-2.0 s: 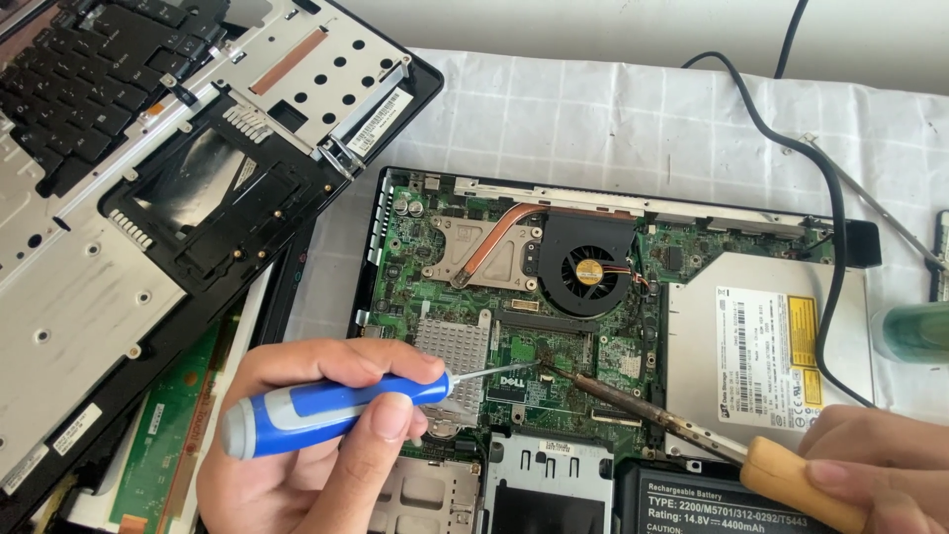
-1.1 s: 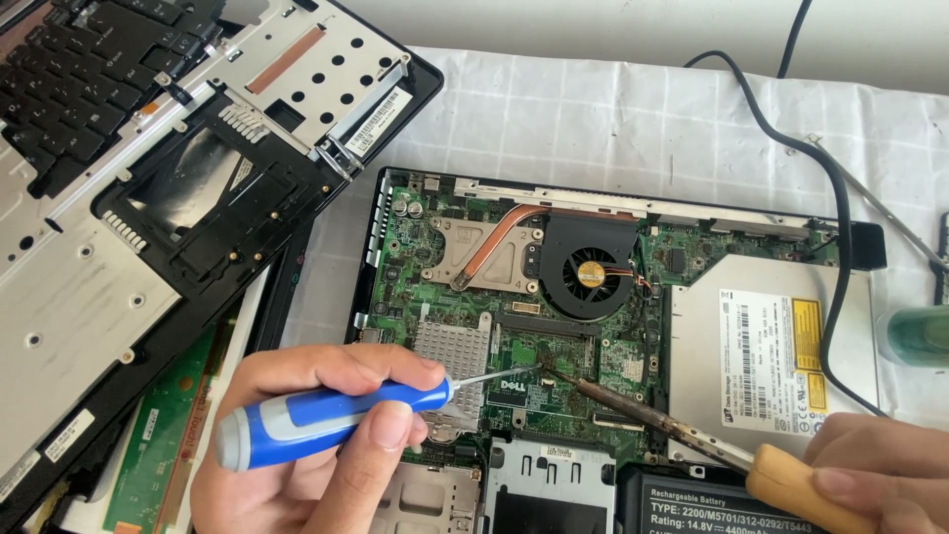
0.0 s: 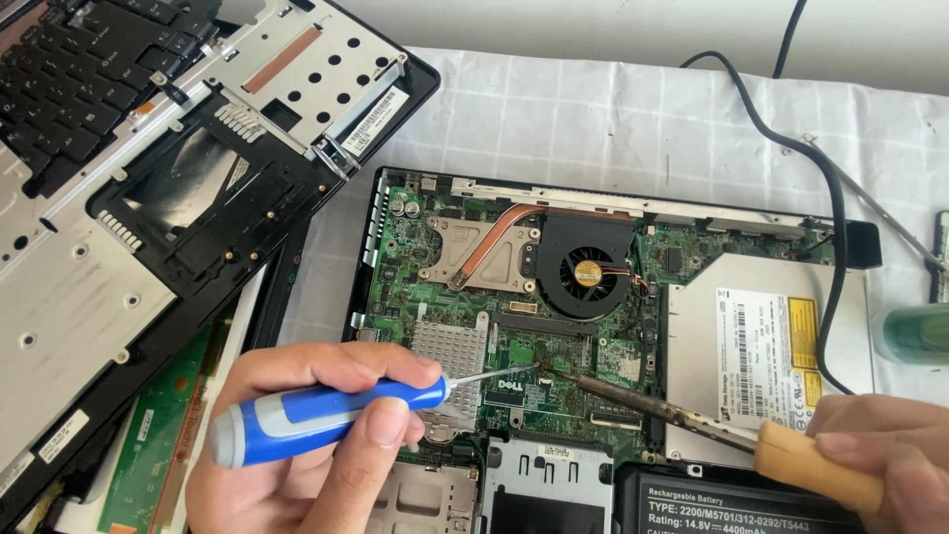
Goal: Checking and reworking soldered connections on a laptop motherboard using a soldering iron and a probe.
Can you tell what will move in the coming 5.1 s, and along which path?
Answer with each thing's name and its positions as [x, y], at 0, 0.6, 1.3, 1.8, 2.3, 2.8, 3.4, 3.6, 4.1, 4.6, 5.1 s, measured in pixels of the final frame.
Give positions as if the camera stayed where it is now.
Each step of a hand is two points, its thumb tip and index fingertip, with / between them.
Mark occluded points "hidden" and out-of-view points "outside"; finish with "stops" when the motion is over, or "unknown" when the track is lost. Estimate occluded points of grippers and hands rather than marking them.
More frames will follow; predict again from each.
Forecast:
right hand: [872, 449]/[824, 439] [804, 463]/[831, 422] [895, 450]/[833, 436] [826, 464]/[827, 421] [843, 460]/[833, 427] [825, 467]/[832, 424] [817, 476]/[826, 418] [830, 469]/[826, 421] [842, 470]/[829, 421] [886, 433]/[813, 434] [860, 443]/[812, 428]

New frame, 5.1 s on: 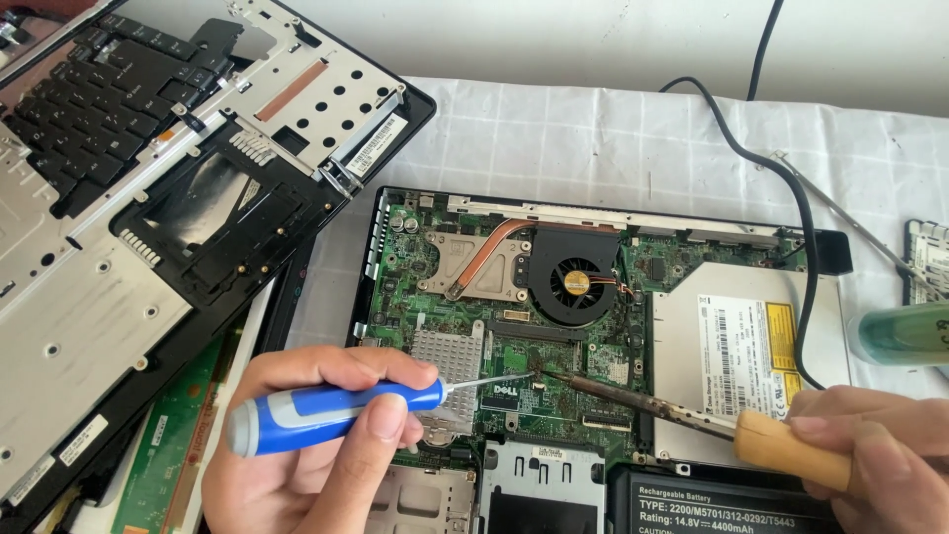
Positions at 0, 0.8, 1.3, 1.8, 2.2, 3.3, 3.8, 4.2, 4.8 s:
right hand: [837, 438]/[793, 426] [830, 451]/[798, 421] [797, 438]/[773, 434] [875, 434]/[794, 431] [811, 448]/[794, 423] [808, 471]/[796, 428] [797, 469]/[796, 425] [799, 467]/[797, 427] [792, 476]/[797, 426]

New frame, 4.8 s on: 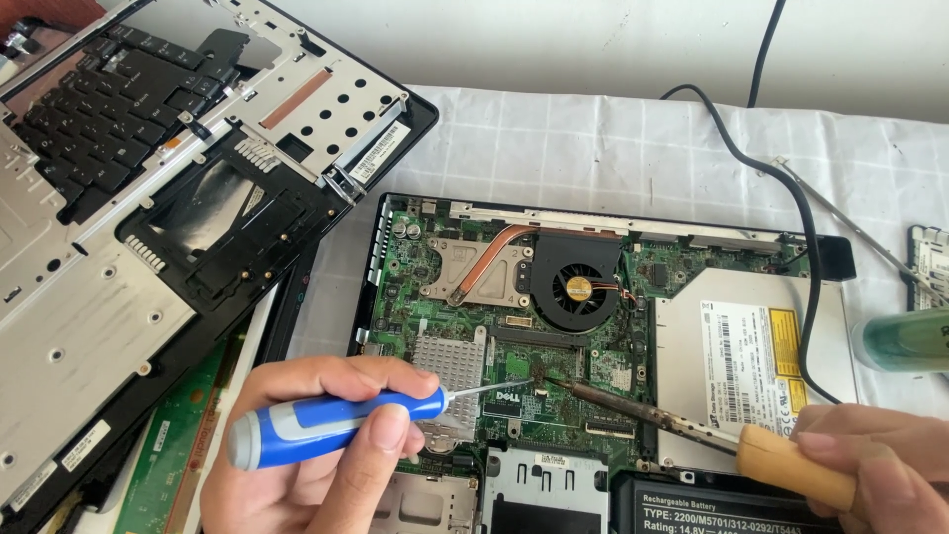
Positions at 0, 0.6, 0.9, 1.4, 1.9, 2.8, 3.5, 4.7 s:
right hand: [794, 483]/[797, 433] [814, 472]/[795, 439] [871, 437]/[789, 456] [878, 459]/[804, 432] [860, 475]/[810, 443] [886, 462]/[809, 432] [878, 441]/[804, 420] [879, 453]/[804, 425]

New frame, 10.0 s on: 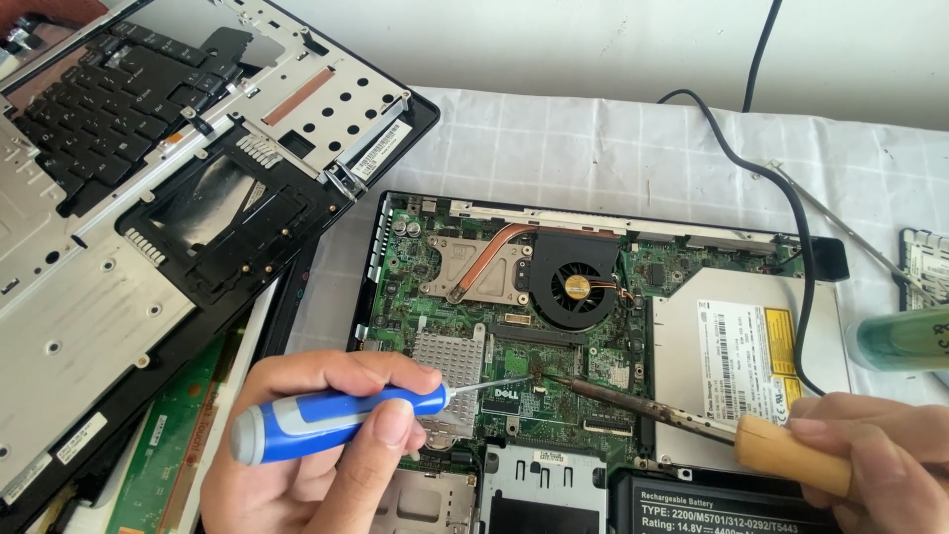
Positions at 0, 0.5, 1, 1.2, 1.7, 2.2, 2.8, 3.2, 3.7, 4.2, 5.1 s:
right hand: [828, 446]/[788, 430] [789, 483]/[799, 416] [793, 488]/[806, 416] [822, 464]/[800, 430] [877, 440]/[793, 453] [847, 449]/[792, 440] [866, 435]/[785, 440] [844, 453]/[792, 434] [785, 492]/[796, 425] [818, 463]/[786, 432] [833, 449]/[793, 447]

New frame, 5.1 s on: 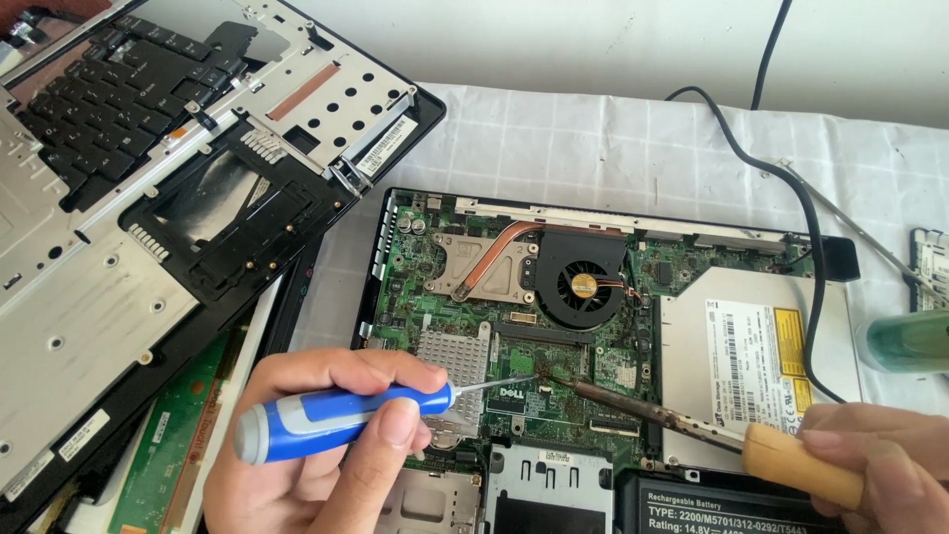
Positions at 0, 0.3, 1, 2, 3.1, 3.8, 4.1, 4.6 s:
right hand: [837, 451]/[796, 449] [881, 450]/[802, 440] [808, 473]/[799, 428] [870, 464]/[805, 454] [855, 432]/[817, 414] [826, 450]/[810, 421] stops

